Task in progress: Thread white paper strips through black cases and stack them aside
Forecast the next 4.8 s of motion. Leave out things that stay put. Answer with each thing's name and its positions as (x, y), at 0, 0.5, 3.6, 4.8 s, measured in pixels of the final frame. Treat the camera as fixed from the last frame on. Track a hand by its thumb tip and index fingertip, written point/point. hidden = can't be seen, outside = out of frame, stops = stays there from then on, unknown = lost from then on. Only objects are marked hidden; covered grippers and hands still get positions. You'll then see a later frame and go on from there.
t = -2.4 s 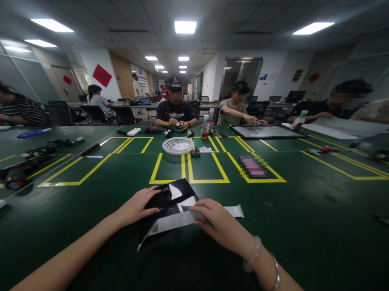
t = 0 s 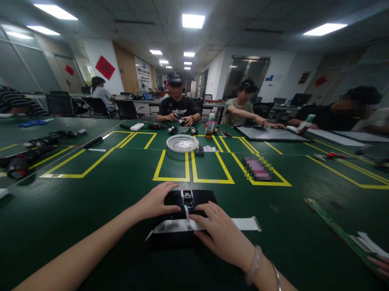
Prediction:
flat black plastic case: (184, 217) (186, 215) (30, 203) hidden
white flat strip: (201, 225) (200, 225) (92, 182) (197, 221)
left hand: (179, 208)/(179, 186) (191, 218)/(196, 191) (86, 196)/(89, 184) unknown
right hand: (199, 232)/(189, 217) (205, 221)/(195, 205) (207, 222)/(195, 205) (202, 229)/(190, 214)

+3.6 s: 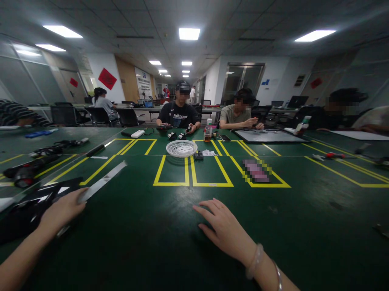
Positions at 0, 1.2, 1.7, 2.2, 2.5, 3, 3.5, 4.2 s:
flat black plastic case: (35, 210) hidden hidden (115, 195) (162, 203) (184, 218) stops
white flat strip: (94, 188) (195, 223) (195, 221) (195, 219) (193, 216) (196, 214) (196, 222) (198, 222)
right hand: (205, 224)/(193, 208) (200, 231)/(188, 216) (201, 228)/(190, 214) (203, 226)/(191, 212) (206, 221)/(194, 208) (205, 220)/(195, 206) (201, 228)/(188, 217) (202, 227)/(188, 220)

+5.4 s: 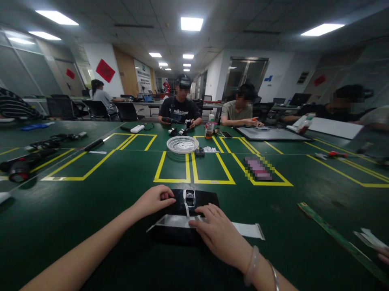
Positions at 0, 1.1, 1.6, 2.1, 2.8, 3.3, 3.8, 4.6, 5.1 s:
flat black plastic case: (187, 216) (186, 215) (164, 190) (92, 182) (73, 183) (70, 188) (70, 188) (70, 188) (74, 184)
white flat strip: (204, 224) (201, 224) (173, 190) (104, 175) (88, 173) (90, 172) (128, 175) (196, 214) (198, 213)
left hand: (175, 200)/(173, 198) (191, 219)/(193, 189) (163, 188)/(160, 172) (101, 175)/(80, 180) (74, 176)/(48, 181) (97, 179)/(84, 178) (133, 176)/(132, 167) unknown
right hand: (201, 227)/(190, 223) (205, 221)/(194, 210) (209, 217)/(197, 206) (209, 220)/(197, 207) (209, 222)/(195, 209) (209, 221)/(196, 209) (209, 220)/(197, 203) (206, 224)/(194, 211) (207, 225)/(200, 213)

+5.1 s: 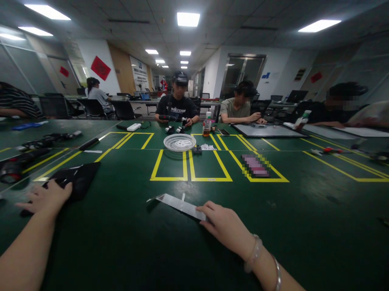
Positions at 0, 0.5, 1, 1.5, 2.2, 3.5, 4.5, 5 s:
flat black plastic case: (68, 184) (100, 180) (172, 210) (177, 214) stops
white flat strip: (194, 211) (196, 189) (193, 184) (182, 218) (192, 220) stops
left hand: (74, 179)/(59, 185) (103, 177)/(93, 172) (160, 210)/(167, 190) (162, 212)/(170, 192) (167, 218)/(168, 218) (169, 221)/(173, 223) (181, 210)/(182, 189) (182, 213)/(182, 187)
right hand: (204, 222)/(197, 210) (211, 200)/(205, 185) (217, 199)/(212, 183) (202, 219)/(189, 216) (208, 220)/(194, 218) (188, 236)/(178, 220) (189, 237)/(179, 219) (191, 228)/(183, 212)

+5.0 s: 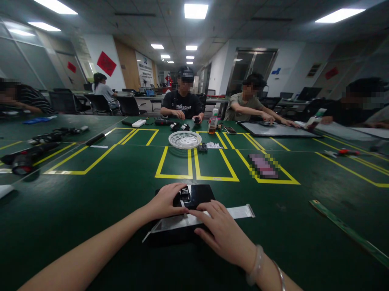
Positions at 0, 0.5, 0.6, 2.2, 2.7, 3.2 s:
flat black plastic case: (184, 213) (182, 214) (182, 214) hidden hidden (50, 190)
white flat strip: (198, 217) (197, 218) (197, 217) hidden hidden (83, 177)
right hand: (198, 229)/(189, 211) (206, 216)/(198, 202) (208, 214)/(200, 200) (209, 218)/(200, 203) (209, 219)/(199, 204) (208, 221)/(198, 206)

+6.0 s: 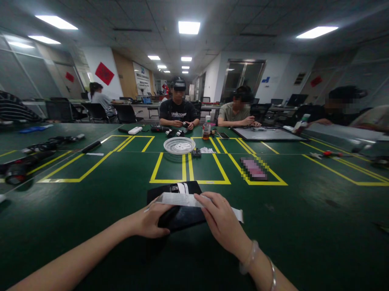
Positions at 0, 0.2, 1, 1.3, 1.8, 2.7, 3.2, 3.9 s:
white flat strip: (193, 200) (194, 199) (193, 211) stops
left hand: (166, 234)/(179, 202) (171, 239)/(187, 205) (158, 209)/(162, 209) (155, 212)/(157, 212) (156, 213)/(159, 214) (155, 204)/(159, 210) (160, 218)/(161, 213) (150, 210)/(153, 208)
right hand: (205, 208)/(195, 196) (205, 207)/(196, 194) (207, 216)/(189, 209) (205, 220)/(186, 212) (207, 220)/(186, 213) (196, 222)/(183, 212) (193, 225)/(182, 214) (190, 226)/(182, 216)

